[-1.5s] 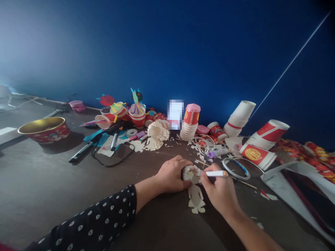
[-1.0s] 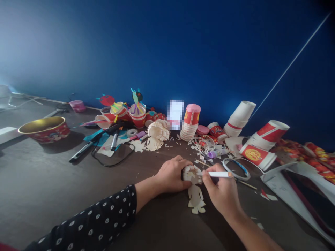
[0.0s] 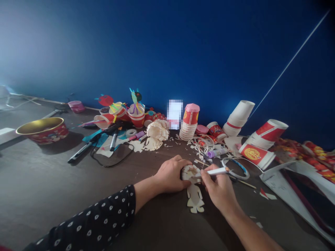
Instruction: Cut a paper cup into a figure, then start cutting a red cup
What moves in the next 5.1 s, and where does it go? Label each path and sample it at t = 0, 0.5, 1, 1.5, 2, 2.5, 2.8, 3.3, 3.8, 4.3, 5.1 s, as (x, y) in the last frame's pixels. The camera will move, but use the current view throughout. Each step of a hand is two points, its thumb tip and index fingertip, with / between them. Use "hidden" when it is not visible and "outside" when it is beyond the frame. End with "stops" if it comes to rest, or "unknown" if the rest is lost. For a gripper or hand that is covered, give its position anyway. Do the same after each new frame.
white marker with orange ends: (213, 172) (213, 171) (213, 171) (212, 172) (212, 172) (212, 172) (212, 172) (213, 171) (214, 171) (214, 171) (224, 172)
right hand: (201, 170)/(204, 177) (201, 169)/(204, 176) (201, 169)/(203, 176) (200, 170)/(203, 177) (199, 170)/(203, 178) (200, 170)/(203, 178) (201, 171)/(204, 178) (202, 170)/(204, 177) (202, 170)/(205, 178) (202, 170)/(206, 177) (213, 166)/(212, 171)

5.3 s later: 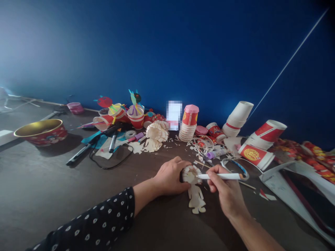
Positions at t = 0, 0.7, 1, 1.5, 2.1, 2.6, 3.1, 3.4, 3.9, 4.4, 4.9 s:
white marker with orange ends: (220, 176) (213, 175) stops
right hand: (208, 170)/(209, 177) (202, 172)/(206, 181) stops

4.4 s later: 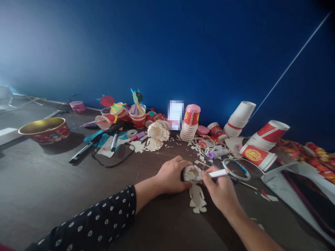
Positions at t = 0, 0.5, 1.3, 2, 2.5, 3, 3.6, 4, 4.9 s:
white marker with orange ends: (213, 174) (214, 174) (215, 174) (219, 174) (213, 175) (213, 175) (215, 174) (215, 174) (230, 170)
right hand: (202, 171)/(205, 179) (203, 171)/(206, 179) (205, 171)/(208, 179) (208, 169)/(213, 180) (203, 171)/(206, 180) (202, 171)/(206, 180) (204, 171)/(207, 179) (205, 171)/(208, 179) (222, 162)/(229, 173)

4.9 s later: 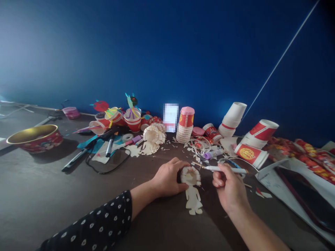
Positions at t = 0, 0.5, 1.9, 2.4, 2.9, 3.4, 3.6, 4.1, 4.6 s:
white paper cup figure: (192, 189) (193, 188) (188, 192) (192, 183) (191, 183) (190, 182) (190, 182) stops
white marker with orange ends: (224, 169) (224, 169) (209, 172) (218, 170) (217, 170) (216, 169) (215, 169) (223, 168) (217, 169)
left hand: (185, 187)/(190, 167) (182, 181)/(189, 163) (190, 170)/(189, 170) (186, 167)/(186, 169) (186, 170)/(185, 172) (186, 168)/(183, 171) (184, 168)/(182, 173) (183, 173)/(182, 166) (175, 164)/(181, 165)
right hand: (217, 162)/(223, 172) (217, 162)/(223, 171) (195, 173)/(198, 165) (201, 168)/(205, 161) (201, 168)/(205, 162) (202, 168)/(204, 162) (202, 167)/(204, 161) (212, 163)/(211, 164) (208, 165)/(206, 168)

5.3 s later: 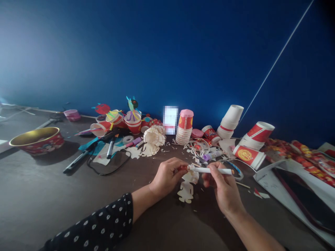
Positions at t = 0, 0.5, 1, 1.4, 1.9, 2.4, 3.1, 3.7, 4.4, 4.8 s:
white marker with orange ends: (213, 171) (208, 171) (203, 166) (202, 167) (202, 169) (201, 168) (196, 177) (194, 178) (223, 160) (217, 160)
left hand: (187, 169)/(190, 166) (190, 173)/(191, 170) (188, 169)/(189, 166) (187, 170)/(192, 166) (189, 174)/(194, 169) (189, 171)/(193, 167) (192, 176)/(192, 179) (189, 166)/(189, 181) (185, 173)/(186, 158) (184, 171)/(185, 160)
right hand: (211, 165)/(208, 171) (204, 169)/(203, 174) (211, 166)/(209, 164) (208, 165)/(209, 171) (208, 165)/(211, 170) (207, 165)/(210, 170) (200, 172)/(203, 181) (197, 170)/(198, 183) (222, 164)/(218, 157) (203, 169)/(202, 163)

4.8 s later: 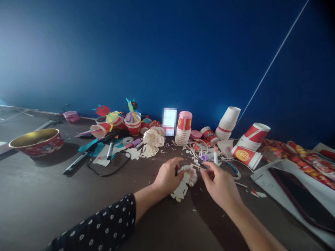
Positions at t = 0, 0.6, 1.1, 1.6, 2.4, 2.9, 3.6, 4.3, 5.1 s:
white paper cup figure: (184, 183) (186, 180) (188, 183) (190, 191) (191, 195) (192, 195) (187, 190) (193, 192) (190, 188)
left hand: (183, 171)/(184, 160) (182, 170)/(183, 161) (183, 171)/(185, 165) (188, 174)/(189, 166) (188, 175)/(192, 173) (189, 175)/(195, 172) (186, 172)/(191, 166) (189, 174)/(193, 170) (186, 169)/(189, 166)
right hand: (202, 169)/(201, 163) (194, 180)/(192, 174) (195, 179)/(191, 173) (193, 174)/(192, 168) (195, 176)/(191, 173) (194, 175)/(190, 173) (193, 175)/(193, 171) (194, 176)/(191, 174) (193, 174)/(193, 170)

